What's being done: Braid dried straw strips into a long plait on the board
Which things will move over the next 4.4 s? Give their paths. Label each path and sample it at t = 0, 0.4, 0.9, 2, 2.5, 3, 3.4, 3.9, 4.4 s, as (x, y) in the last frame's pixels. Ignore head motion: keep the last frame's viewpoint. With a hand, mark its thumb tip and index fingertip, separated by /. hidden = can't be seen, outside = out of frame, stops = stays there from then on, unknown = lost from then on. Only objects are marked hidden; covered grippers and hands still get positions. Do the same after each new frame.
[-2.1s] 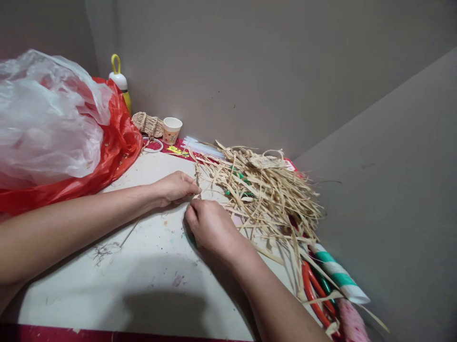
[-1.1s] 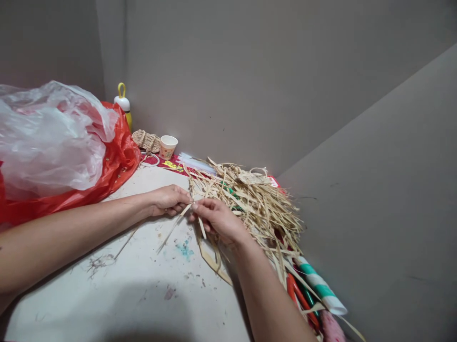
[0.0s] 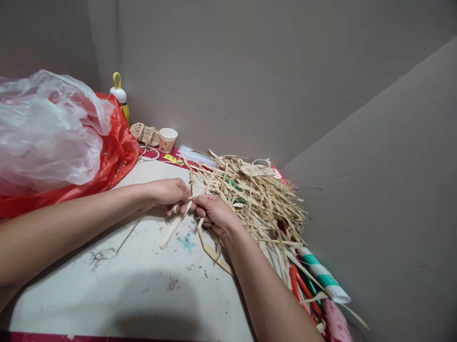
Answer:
right hand: (193, 200)/(194, 208) (194, 201)/(204, 213) (193, 203)/(200, 209) (194, 209)/(203, 215) (199, 210)/(202, 220) (190, 215)/(191, 225) (214, 203)/(219, 218) (254, 160)/(257, 172) (301, 244)/(291, 248)

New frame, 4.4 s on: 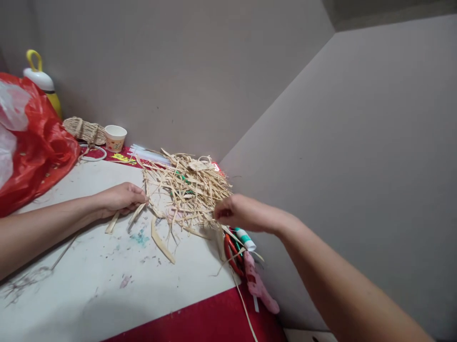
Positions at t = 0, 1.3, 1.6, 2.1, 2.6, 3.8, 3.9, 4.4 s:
thin straw strip: (242, 301) (239, 307) (256, 305) (184, 245) hidden hidden hidden hidden
straw strip with a wide end: hidden hidden hidden hidden hidden (222, 250) (226, 240) (182, 235)
right hand: (225, 219)/(219, 223) (251, 329)/(245, 336) (249, 274)/(256, 293) (204, 246)/(187, 242) (232, 193)/(229, 194) (231, 220)/(229, 224) (231, 216)/(230, 219) (159, 194)/(157, 200)

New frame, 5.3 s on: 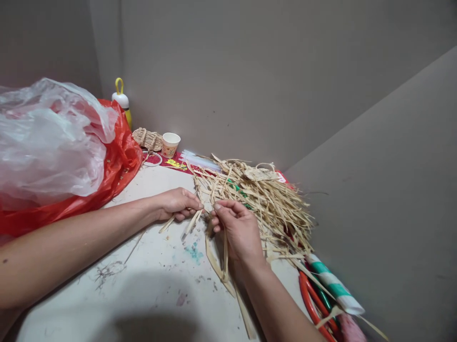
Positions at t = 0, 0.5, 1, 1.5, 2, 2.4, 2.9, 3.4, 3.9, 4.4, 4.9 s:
straw strip with a wide end: (226, 249) (222, 254) (221, 252) (225, 246) (215, 245) (215, 245) (202, 247) (198, 251) (194, 253) (183, 257) (194, 243)
left hand: (208, 210)/(199, 210) (206, 210)/(199, 211) (208, 210)/(201, 213) (206, 210)/(201, 214) (208, 209)/(203, 214) (212, 209)/(206, 215) (208, 209)/(202, 211) (205, 212)/(201, 218) (201, 217)/(200, 226) (203, 224)/(208, 229) (201, 213)/(202, 216)
right hand: (215, 204)/(217, 204) (207, 208)/(208, 214) (207, 210)/(210, 213) (212, 210)/(214, 215) (209, 209)/(208, 217) (209, 209)/(209, 216) (229, 198)/(226, 201) (204, 207)/(209, 222) (202, 212)/(205, 220) (203, 212)/(215, 225) (205, 215)/(211, 222)

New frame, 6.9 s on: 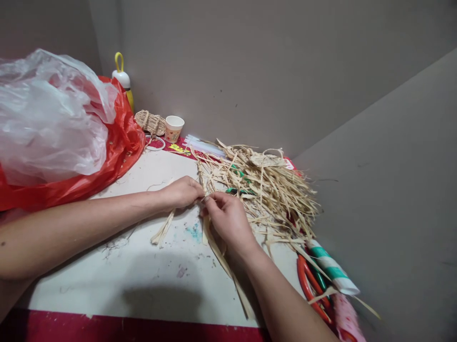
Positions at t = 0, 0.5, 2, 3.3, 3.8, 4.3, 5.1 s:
left hand: (202, 196)/(198, 203) (208, 193)/(206, 201) (207, 210)/(211, 216) (199, 200)/(195, 205) (202, 202)/(201, 208) (203, 200)/(199, 208) (203, 199)/(195, 203)
right hand: (206, 198)/(204, 209) (198, 224)/(210, 243) (203, 198)/(217, 212) (203, 202)/(202, 208) (203, 203)/(201, 208) (200, 204)/(203, 213) (200, 204)/(205, 219)

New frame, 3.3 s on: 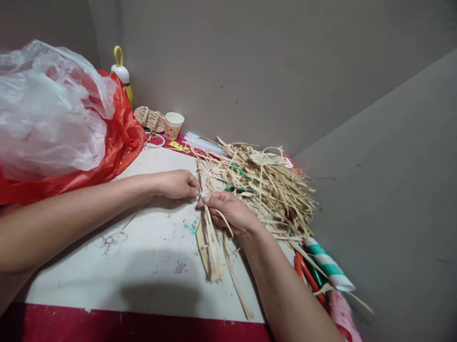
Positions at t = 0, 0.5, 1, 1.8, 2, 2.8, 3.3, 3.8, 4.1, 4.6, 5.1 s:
left hand: (198, 197)/(194, 202) (201, 198)/(200, 205) (202, 197)/(198, 205) (202, 196)/(194, 199) (205, 197)/(196, 200) (206, 196)/(196, 196) (199, 201)/(196, 203) (205, 211)/(209, 215) (206, 216)/(209, 218) (205, 201)/(203, 206) (204, 197)/(199, 204)
right hand: (202, 199)/(201, 205) (203, 200)/(200, 204) (199, 201)/(202, 210) (199, 201)/(204, 216) (200, 204)/(201, 215) (205, 190)/(208, 207) (204, 194)/(210, 208) (204, 197)/(220, 212) (202, 201)/(216, 210) (205, 202)/(208, 205) (206, 202)/(209, 209)

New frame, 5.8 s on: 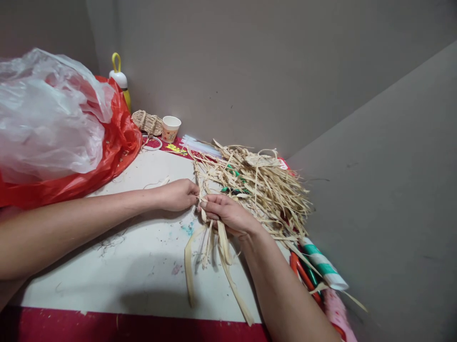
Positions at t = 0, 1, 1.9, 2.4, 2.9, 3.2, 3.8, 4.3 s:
left hand: (196, 201)/(195, 208) (200, 208)/(191, 208) (187, 250)/(196, 248) (190, 196)/(189, 200) (194, 201)/(193, 199) (198, 202)/(194, 199) (200, 203)/(200, 203) (199, 202)/(200, 199)

